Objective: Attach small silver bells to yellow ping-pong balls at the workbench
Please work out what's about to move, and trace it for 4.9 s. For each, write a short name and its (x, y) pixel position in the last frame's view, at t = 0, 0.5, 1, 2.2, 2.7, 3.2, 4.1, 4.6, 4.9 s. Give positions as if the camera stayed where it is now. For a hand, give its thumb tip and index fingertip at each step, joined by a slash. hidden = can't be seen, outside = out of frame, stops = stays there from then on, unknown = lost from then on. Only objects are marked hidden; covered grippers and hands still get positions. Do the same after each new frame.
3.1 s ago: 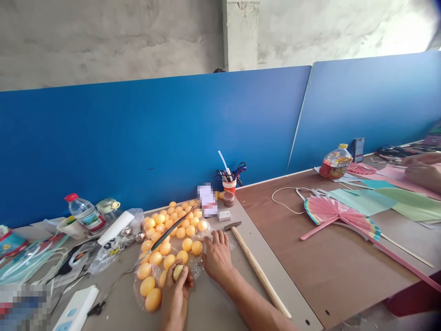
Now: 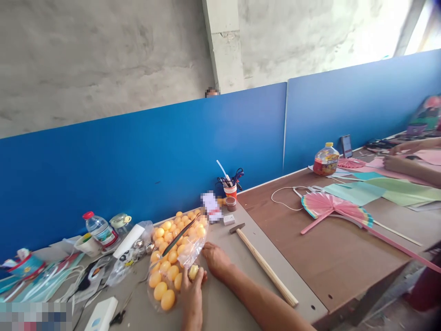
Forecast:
yellow ball with silver bells: (194, 272) (207, 276) (209, 278) (203, 276) (204, 277) (211, 278) (179, 278) (180, 278) (196, 276)
left hand: (200, 265)/(191, 258) (214, 276)/(210, 263) (214, 278)/(214, 264) (205, 273)/(202, 261) (207, 273)/(203, 262) (213, 276)/(211, 263) (183, 267)/(179, 266) (186, 267)/(182, 264) (201, 268)/(196, 264)

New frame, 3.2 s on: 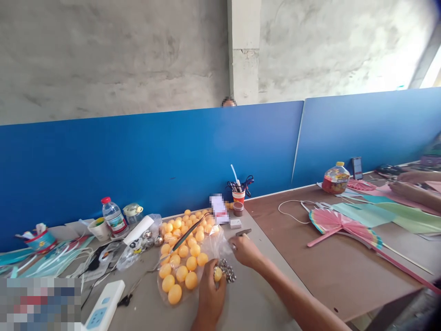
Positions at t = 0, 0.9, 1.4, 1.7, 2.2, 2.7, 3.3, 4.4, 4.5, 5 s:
yellow ball with silver bells: (217, 274) (188, 269) (189, 269) (204, 270) (206, 271) (206, 267) (207, 265) (210, 266) stops
left hand: (220, 273)/(218, 260) (193, 259)/(188, 258) (195, 260)/(190, 257) (210, 263)/(204, 259) (213, 265)/(207, 260) (211, 269)/(204, 256) (213, 265)/(205, 255) (213, 267)/(207, 256) stops
right hand: (233, 245)/(227, 246) (217, 260)/(210, 258) (216, 259)/(208, 259) (226, 265)/(219, 268) (227, 266)/(220, 269) (225, 270)/(221, 271) (222, 257)/(219, 256) (218, 260)/(216, 259) (217, 261)/(215, 260) (217, 265)/(217, 264)

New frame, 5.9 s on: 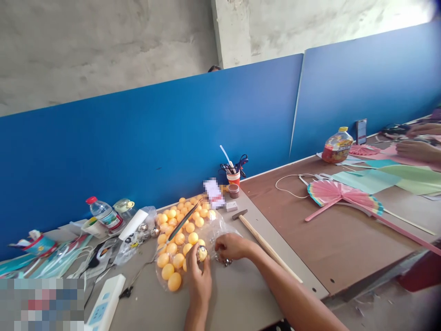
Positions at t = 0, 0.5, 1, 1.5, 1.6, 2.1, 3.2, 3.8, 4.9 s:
right hand: (221, 257)/(216, 252) (221, 261)/(217, 256) (221, 257)/(217, 255) (221, 250)/(215, 253) (218, 248)/(211, 249) (214, 244)/(213, 244) (210, 252)/(210, 252) (212, 253)/(211, 252) (214, 249)/(214, 247)

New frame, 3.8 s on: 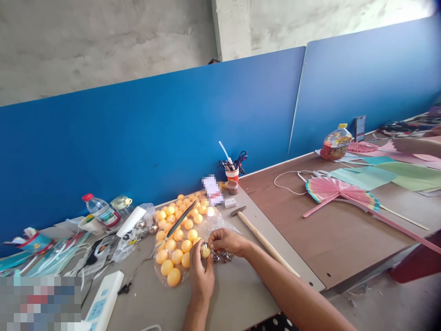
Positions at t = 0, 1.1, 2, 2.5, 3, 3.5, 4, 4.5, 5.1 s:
right hand: (211, 250)/(210, 248) (213, 245)/(213, 244) (218, 243)/(213, 244) (210, 243)/(212, 241) (210, 251)/(209, 247) (211, 251)/(210, 249) (210, 252)/(210, 250) (209, 244)/(210, 244) (210, 247)/(210, 246)

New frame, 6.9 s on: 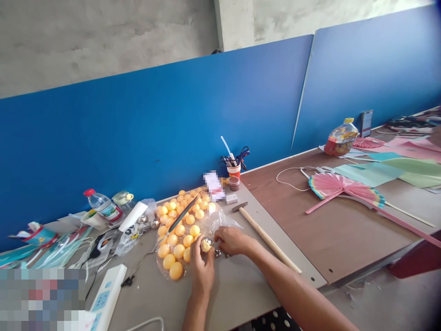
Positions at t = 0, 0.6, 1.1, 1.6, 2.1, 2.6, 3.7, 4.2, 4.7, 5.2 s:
right hand: (223, 247)/(217, 244) (219, 236)/(211, 237) (214, 236)/(212, 234) (212, 240)/(212, 237) (214, 245)/(210, 245) (221, 252)/(217, 255) (212, 236)/(209, 233) (213, 236)/(212, 232) (211, 240)/(210, 236) (211, 243)/(210, 239)

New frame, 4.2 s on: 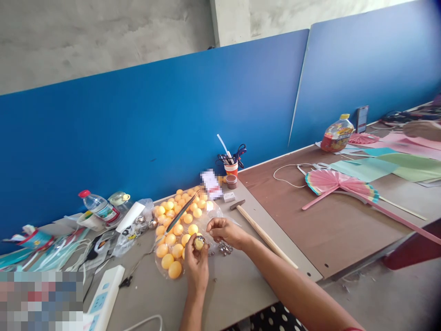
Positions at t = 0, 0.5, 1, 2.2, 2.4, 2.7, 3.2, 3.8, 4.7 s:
right hand: (210, 235)/(208, 231) (207, 239)/(207, 235) (208, 241)/(207, 238) (206, 242)/(208, 241) (206, 242)/(208, 242) (209, 243)/(209, 242) (208, 244)/(210, 243) (217, 241)/(217, 239) (224, 248)/(219, 248)

